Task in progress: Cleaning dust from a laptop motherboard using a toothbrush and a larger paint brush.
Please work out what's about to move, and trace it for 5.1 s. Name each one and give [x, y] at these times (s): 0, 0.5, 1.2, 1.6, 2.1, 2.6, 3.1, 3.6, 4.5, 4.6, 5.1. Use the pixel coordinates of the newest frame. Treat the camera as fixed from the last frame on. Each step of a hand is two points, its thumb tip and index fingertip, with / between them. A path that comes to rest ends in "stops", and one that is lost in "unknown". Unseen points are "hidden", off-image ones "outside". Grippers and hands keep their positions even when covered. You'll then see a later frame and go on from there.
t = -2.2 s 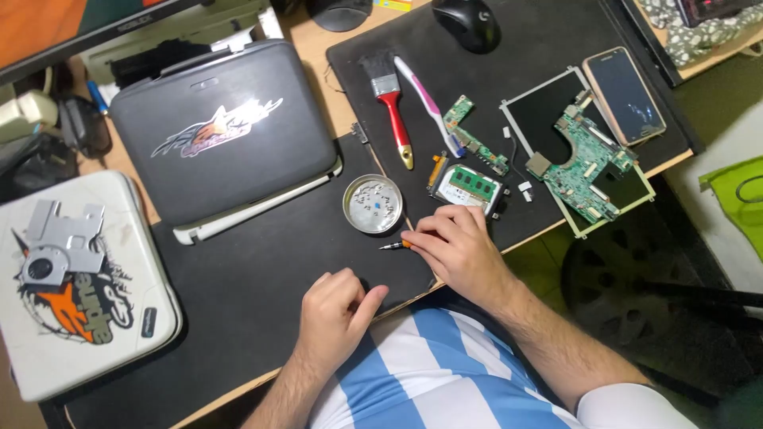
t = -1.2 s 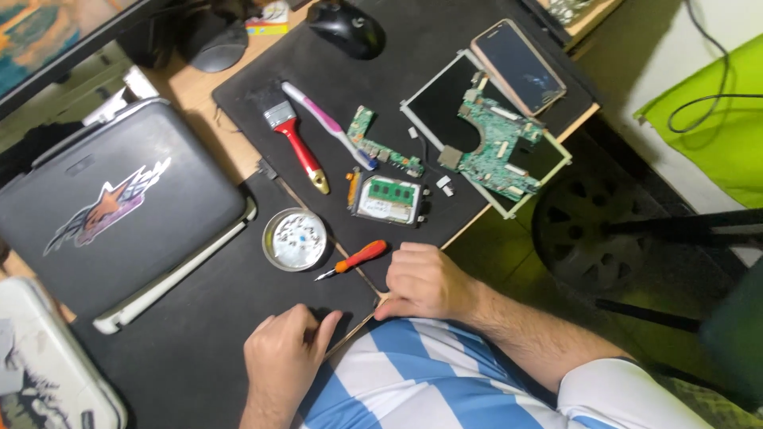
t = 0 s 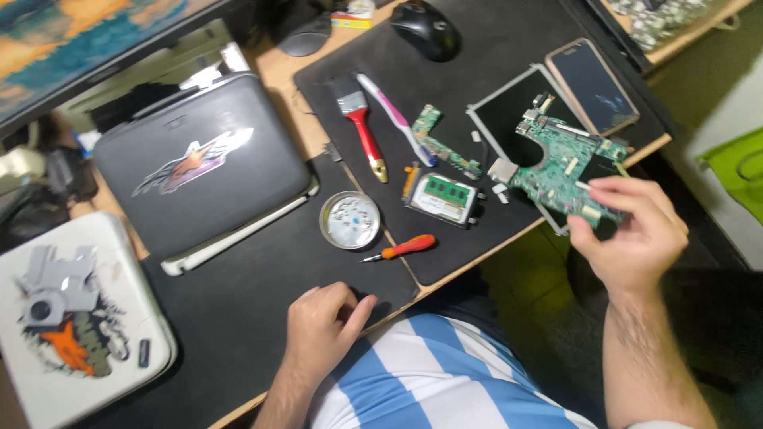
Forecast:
green laptop motherboard: [568, 167] [337, 283] [284, 280] [282, 271] [277, 293] [276, 303] [278, 299] [285, 294] [274, 268] [274, 269] [271, 277]
pink and white toothbrush: [396, 118] [396, 118] [371, 89] [369, 98] [236, 239] [242, 242] [247, 245] stops
red-handled paint brush: [360, 125] [360, 125] [360, 125] [360, 125] [360, 125] [360, 125] [360, 125] [360, 125] [288, 140] [289, 148] [310, 137]
round metal tin of screws: [351, 220] [351, 220] [351, 220] [351, 220] [351, 220] [351, 220] [345, 203] [339, 185] [331, 187] stops
left hand: [370, 297]/[348, 317] [301, 286]/[297, 264] [260, 284]/[246, 247] [256, 293]/[250, 247] [245, 312]/[245, 264] [240, 321]/[244, 272] [242, 315]/[245, 270] [252, 308]/[255, 265] [230, 286]/[234, 249] [230, 274]/[235, 252] [218, 254]/[225, 252]
right hand: [577, 204]/[591, 191] [368, 349]/[369, 327] [392, 117]/[386, 92] [375, 99]/[368, 76] [290, 241]/[285, 240] [234, 276]/[255, 286] [315, 263]/[300, 223] [343, 204]/[338, 168] [308, 149]/[300, 144] [307, 152]/[302, 149] [295, 171]/[282, 167]

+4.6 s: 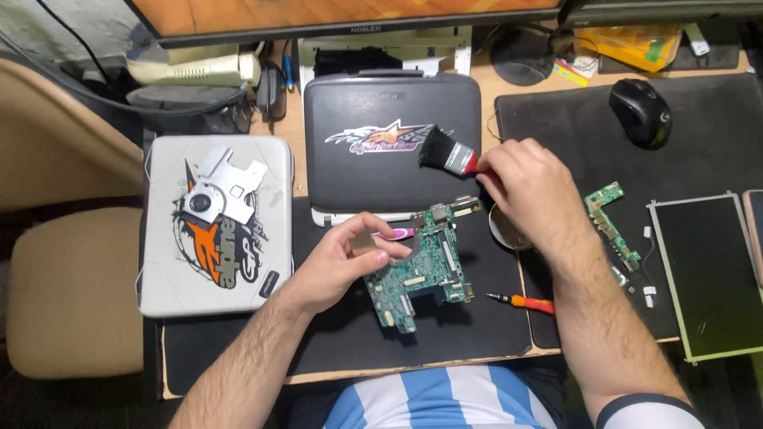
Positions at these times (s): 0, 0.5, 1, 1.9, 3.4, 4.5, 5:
green laptop motherboard: [417, 267] [415, 271] [414, 270] [408, 261] [421, 238] [419, 268] [391, 270]
pink and white toothbrush: [396, 234] [396, 234] [396, 234] [507, 201] [532, 211] [502, 253] [499, 236]
red-handled paint brush: [467, 161] [500, 162] [517, 180] stops
left hand: [389, 256]/[394, 236] [385, 233]/[385, 231] [389, 234]/[379, 235] [371, 233]/[366, 235] [378, 239]/[389, 234] [456, 302]/[416, 237] [420, 295]/[401, 242]
right hand: [488, 174]/[489, 170] [481, 189]/[472, 181] [442, 256]/[415, 231] [486, 222]/[461, 244] [462, 238]/[459, 229] [438, 285]/[433, 280] [473, 246]/[458, 257]

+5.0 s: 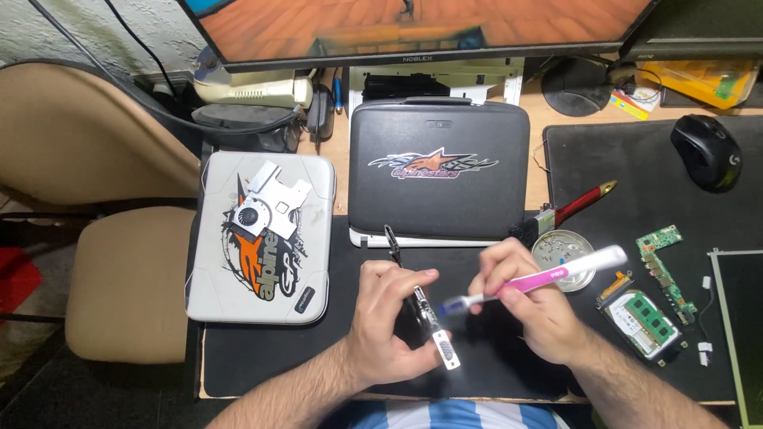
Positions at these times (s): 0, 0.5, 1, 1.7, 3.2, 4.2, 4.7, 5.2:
pink and white toothbrush: [534, 281] [510, 290] [506, 321] [476, 275] [458, 287] [456, 292] [456, 283] [479, 295]
left hand: [448, 332]/[433, 277] [421, 357]/[433, 281] [415, 340]/[434, 268] [421, 335]/[430, 277] [428, 329]/[425, 281] [433, 327]/[431, 282] stops
right hand: [506, 288]/[490, 296] [486, 316]/[481, 249] [544, 418]/[466, 271] [481, 295]/[464, 303] [478, 295]/[463, 283] [477, 301]/[462, 289] [478, 294]/[463, 279] [495, 296]/[484, 285]

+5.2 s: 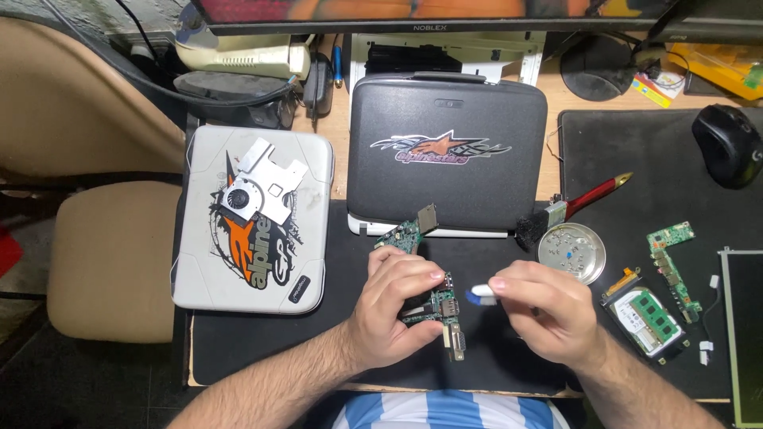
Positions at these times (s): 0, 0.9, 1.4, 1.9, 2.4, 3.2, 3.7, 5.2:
pink and white toothbrush: [489, 293] [468, 285] [466, 275] [484, 302] [470, 283] [467, 288] [465, 288] [469, 275]
right hand: [505, 294]/[495, 284] [489, 297]/[474, 284] [486, 293]/[471, 275] [494, 299]/[475, 291] [486, 290]/[479, 280] [486, 298]/[473, 285] [486, 299]/[472, 285] [486, 289]/[476, 276]

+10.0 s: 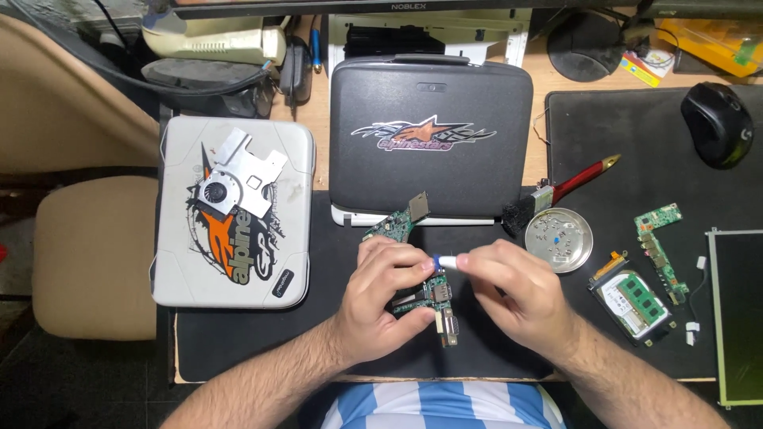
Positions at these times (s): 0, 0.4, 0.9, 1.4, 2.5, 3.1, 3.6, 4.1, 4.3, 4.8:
pink and white toothbrush: [454, 262] [453, 267] [470, 265] [454, 266] [461, 274] [473, 267] [479, 279] [471, 278] [480, 270] [478, 275]
right hand: [472, 274]/[462, 262] [474, 280]/[460, 265] [477, 275]/[474, 259] [473, 277]/[460, 265] [476, 281]/[471, 270] [484, 268]/[482, 259] [491, 275]/[479, 273] [485, 277]/[472, 273] [490, 269]/[489, 264] [491, 274]/[481, 268]

